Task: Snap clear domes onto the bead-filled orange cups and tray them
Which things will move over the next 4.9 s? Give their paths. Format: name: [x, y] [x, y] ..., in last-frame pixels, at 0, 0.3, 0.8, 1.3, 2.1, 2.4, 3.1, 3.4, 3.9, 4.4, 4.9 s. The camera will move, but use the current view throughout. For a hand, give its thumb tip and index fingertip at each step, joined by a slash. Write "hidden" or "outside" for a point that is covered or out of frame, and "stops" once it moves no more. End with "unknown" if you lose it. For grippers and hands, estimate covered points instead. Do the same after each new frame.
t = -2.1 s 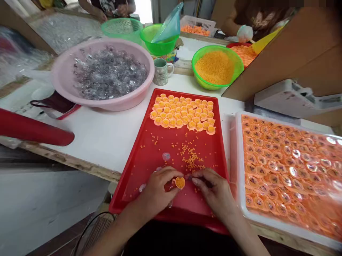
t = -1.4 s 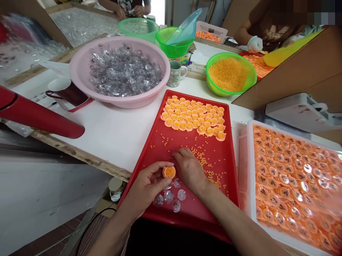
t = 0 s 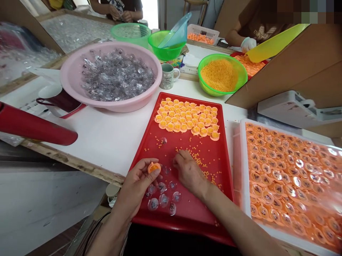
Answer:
bead-filled orange cup: [154, 169] [179, 175] [200, 179] [207, 183] [210, 187] [208, 183] [227, 183] [254, 200] [249, 202] [283, 204] hidden
clear plastic dome: hidden [191, 178] [216, 183] [217, 187] [212, 186] [208, 180] [227, 180] [254, 202] [249, 204] [282, 204] hidden
clear plastic dome: [163, 141] [165, 133] stops
left hand: [160, 166]/[159, 162] [188, 174]/[184, 168] [209, 180]/[205, 170] [209, 177]/[211, 173] [214, 194]/[220, 182] [212, 189]/[215, 175] [228, 187]/[224, 181] [260, 211]/[255, 193] [241, 211]/[251, 199] [217, 135]/[221, 134] [209, 166]/[220, 166]
right hand: [180, 164]/[175, 168] [190, 176]/[191, 178] [217, 183]/[212, 175] [219, 185]/[218, 185] [216, 190]/[217, 192] [214, 188]/[215, 185] [232, 191]/[230, 188] [265, 206]/[254, 203] [265, 214]/[258, 209] [287, 203]/[282, 199] [254, 194]/[246, 192]

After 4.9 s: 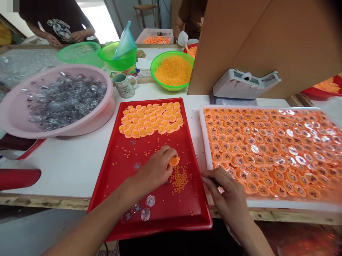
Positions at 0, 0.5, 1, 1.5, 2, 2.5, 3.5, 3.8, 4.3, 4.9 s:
bead-filled orange cup: [174, 161] [147, 178] [152, 184] [151, 183] [155, 184] [155, 185] [168, 186] stops
clear plastic dome: hidden hidden hidden [177, 180] [172, 186] [171, 186] [170, 185] [171, 185] [172, 186] [169, 184]
left hand: [168, 163]/[177, 160] [146, 177]/[151, 170] [154, 187]/[158, 180] [157, 185]/[156, 179] [161, 187]/[162, 173] [162, 188]/[162, 173] [167, 184]/[173, 174] [168, 183]/[174, 174] [163, 188]/[174, 174] [172, 196]/[174, 181]
right hand: [207, 178]/[202, 177] [172, 188]/[161, 189] [186, 192]/[163, 177] [181, 183]/[172, 175] [175, 185]/[175, 182] [173, 187]/[173, 181] [169, 184]/[173, 184] [171, 185]/[174, 183] [170, 187]/[174, 188] [173, 192]/[172, 193]

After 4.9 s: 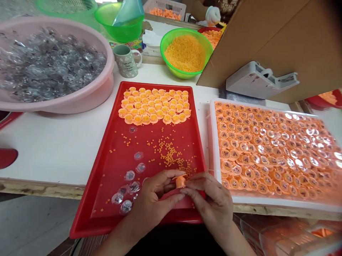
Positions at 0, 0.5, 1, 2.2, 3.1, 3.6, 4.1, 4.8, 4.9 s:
bead-filled orange cup: [180, 182] [182, 185] [182, 182] [254, 173] hidden hidden hidden hidden hidden
bead-filled orange cup: hidden hidden hidden hidden [158, 190] [132, 184] [158, 177] [173, 178] [173, 176]
clear plastic dome: [181, 178] [182, 182] [183, 179] [255, 172] hidden hidden hidden hidden hidden
clear plastic dome: [138, 156] [138, 156] [138, 156] [138, 156] [138, 156] [152, 165] [172, 179] [183, 179] [183, 178]
left hand: [185, 192]/[186, 175] [180, 190]/[192, 176] [172, 181]/[175, 172] [169, 118]/[169, 116] [155, 195]/[165, 182] [137, 188]/[134, 180] [167, 184]/[165, 167] [175, 176]/[177, 166] [173, 174]/[174, 166]
right hand: [185, 187]/[185, 188] [190, 190]/[185, 193] [190, 187]/[185, 178] [253, 182]/[255, 173] [184, 190]/[173, 187] [146, 157]/[144, 164] [171, 182]/[174, 180] [184, 179]/[180, 176] [185, 180]/[186, 180]

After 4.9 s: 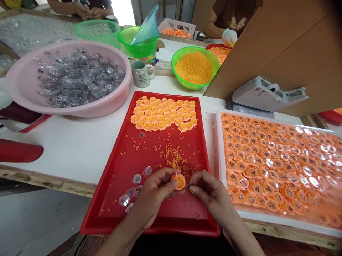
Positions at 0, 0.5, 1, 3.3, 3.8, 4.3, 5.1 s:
bead-filled orange cup: [178, 181] [182, 181] [183, 184] [264, 186] hidden hidden hidden
bead-filled orange cup: hidden hidden hidden hidden [157, 162] [162, 174] [175, 177]
clear plastic dome: [188, 185] [184, 182] [183, 183] [264, 185] hidden hidden hidden
clear plastic dome: hidden hidden hidden hidden hidden [177, 188] [190, 182]
left hand: [179, 180]/[180, 171] [178, 175]/[183, 169] [187, 188]/[190, 174] unknown
right hand: [189, 187]/[191, 187] [187, 183]/[189, 184] [190, 185]/[189, 188] [270, 196]/[267, 187] [163, 206]/[156, 209] [176, 194]/[177, 186] [192, 180]/[193, 176]

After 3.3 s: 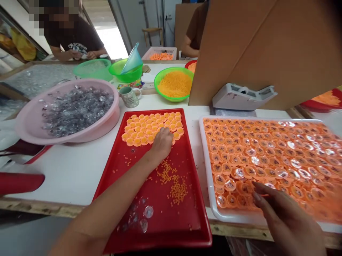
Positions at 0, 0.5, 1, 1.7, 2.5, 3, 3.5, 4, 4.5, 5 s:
bead-filled orange cup: hidden [145, 175] [148, 187] [159, 188] [165, 189] [166, 191] [166, 188] [166, 181] [167, 186] [166, 187]
clear plastic dome: hidden hidden [162, 200] [174, 192] [169, 187] [166, 190] [166, 186] stops
right hand: [255, 197]/[253, 187] [154, 221]/[148, 225] [160, 205]/[164, 198] [175, 189]/[178, 185] [170, 188]/[173, 186] [171, 188]/[166, 187] [172, 188]/[165, 184] [171, 190]/[172, 188] [175, 192]/[169, 191] [176, 195]/[170, 195]

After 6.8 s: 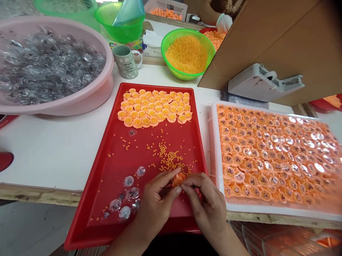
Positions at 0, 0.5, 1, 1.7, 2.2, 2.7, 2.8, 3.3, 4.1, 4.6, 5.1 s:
bead-filled orange cup: [178, 180] [178, 184] [178, 191] [182, 188] [179, 183] [215, 184] [281, 191] [287, 180] hidden hidden hidden
bead-filled orange cup: hidden hidden hidden hidden hidden hidden hidden hidden hidden [139, 157] [129, 181]
clear plastic dome: [179, 178] [179, 185] [180, 191] [183, 185] [179, 180] [216, 180] [281, 190] [288, 178] hidden hidden hidden
left hand: [182, 186]/[183, 169] [185, 189]/[187, 182] [186, 195]/[186, 197] [185, 192]/[187, 180] [179, 187]/[176, 176] [210, 186]/[208, 175] [241, 198]/[249, 188] [266, 183]/[263, 188] [176, 117]/[174, 114] [145, 158]/[146, 146] [140, 182]/[143, 171]
right hand: [188, 186]/[184, 188] [190, 188]/[189, 188] [190, 192]/[190, 193] [188, 196]/[188, 195] [180, 190]/[185, 187] [223, 196]/[220, 190] [292, 198]/[283, 187] [289, 174]/[280, 171] [200, 180]/[193, 183] [161, 179]/[150, 185] [162, 182]/[164, 188]

